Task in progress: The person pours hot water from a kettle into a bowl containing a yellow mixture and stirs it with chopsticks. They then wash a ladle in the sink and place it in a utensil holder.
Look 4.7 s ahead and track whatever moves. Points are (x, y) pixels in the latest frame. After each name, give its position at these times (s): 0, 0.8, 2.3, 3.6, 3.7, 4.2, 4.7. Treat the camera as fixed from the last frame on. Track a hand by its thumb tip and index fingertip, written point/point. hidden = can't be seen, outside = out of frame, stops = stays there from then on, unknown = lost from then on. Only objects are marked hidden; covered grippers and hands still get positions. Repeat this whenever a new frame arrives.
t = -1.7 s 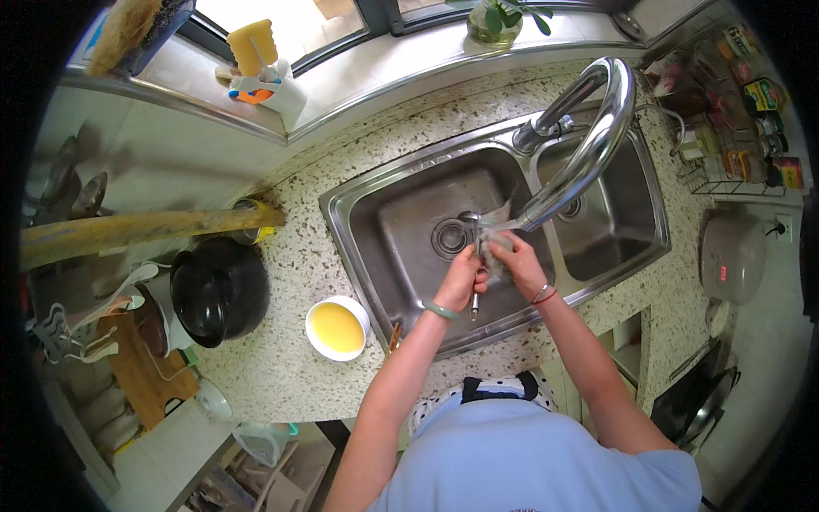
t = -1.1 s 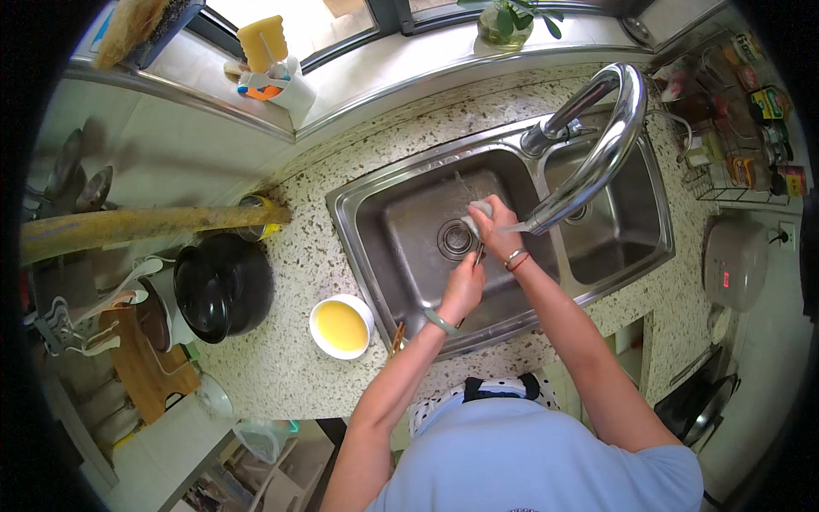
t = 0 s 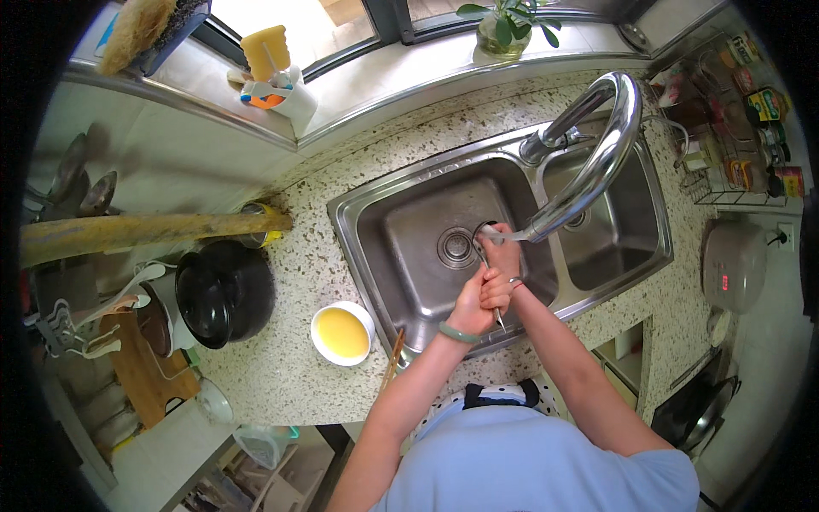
steel ladle: (484, 260) (485, 233) (447, 270) (463, 255) (456, 251) (461, 255) (471, 268)
grey-green dishcloth: (490, 233) (492, 247) (476, 246) (487, 246) (491, 243) (486, 238) (504, 243)
left hand: (485, 258)/(485, 277) (486, 261)/(489, 260) (454, 286)/(460, 281) (467, 271)/(472, 265) (462, 270)/(466, 263) (466, 274)/(471, 265) (478, 278)/(488, 277)
right hand: (480, 232)/(488, 231) (478, 245)/(477, 243) (472, 246)/(469, 245) (477, 235)/(482, 212) (479, 232)/(484, 210) (484, 213)/(481, 228) (502, 222)/(500, 236)

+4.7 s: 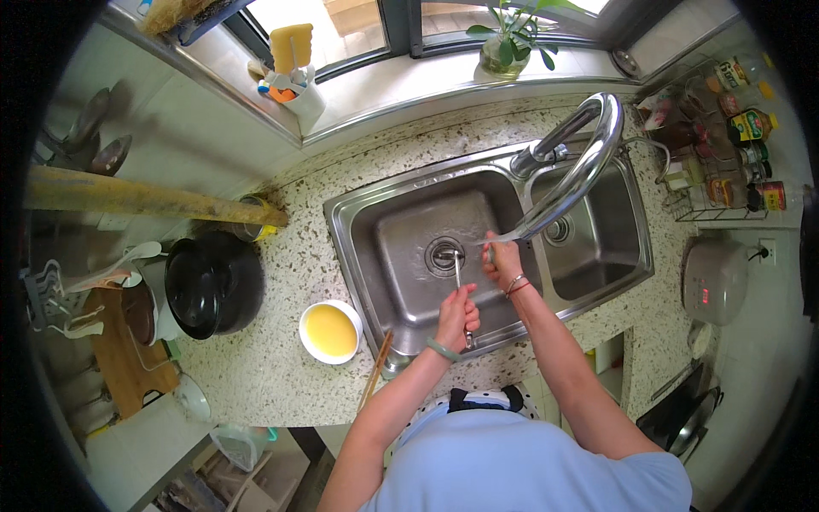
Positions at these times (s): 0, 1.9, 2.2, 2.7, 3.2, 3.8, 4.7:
steel ladle: (458, 275) (431, 280) (448, 282) (463, 308) (440, 295) (457, 275) (462, 280)
grey-green dishcloth: (490, 253) (494, 315) (522, 278) (471, 279) (515, 300) (466, 248) (485, 249)
left hand: (465, 285)/(474, 285) (446, 288)/(450, 298) (445, 304)/(453, 299) (464, 332)/(468, 325) (439, 315)/(448, 302) (451, 329)/(462, 315) (438, 336)/(440, 317)
right hand: (490, 233)/(487, 246) (522, 318)/(523, 306) (532, 286)/(530, 281) (455, 308)/(469, 295) (523, 316)/(526, 292) (466, 269)/(472, 265) (493, 237)/(484, 249)

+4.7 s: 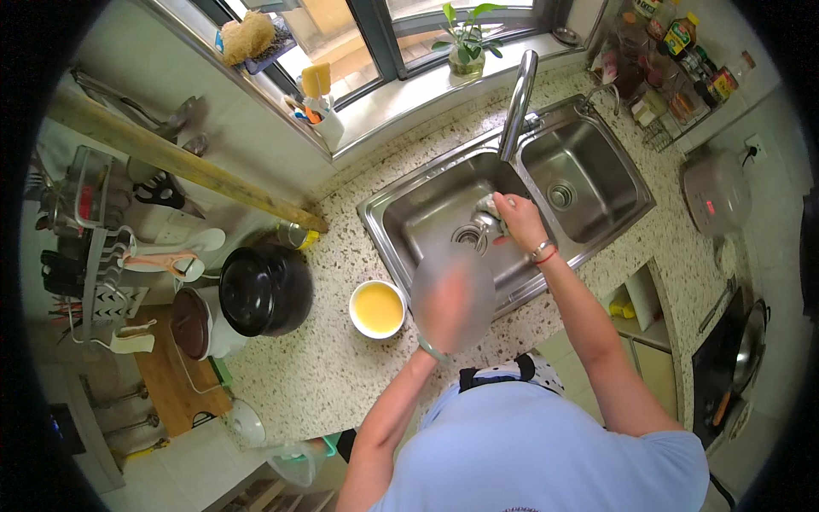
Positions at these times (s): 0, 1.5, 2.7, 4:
steel ladle: (480, 234) (325, 87) (132, 65) hidden
grey-green dishcloth: (493, 209) hidden hidden (569, 260)
left hand: (471, 285)/(468, 266) (352, 183)/(339, 145) (157, 83)/(159, 75) (445, 298)/(437, 293)
right hand: (495, 195)/(493, 210) (364, 153)/(365, 153) (154, 72)/(179, 71) (483, 272)/(482, 267)

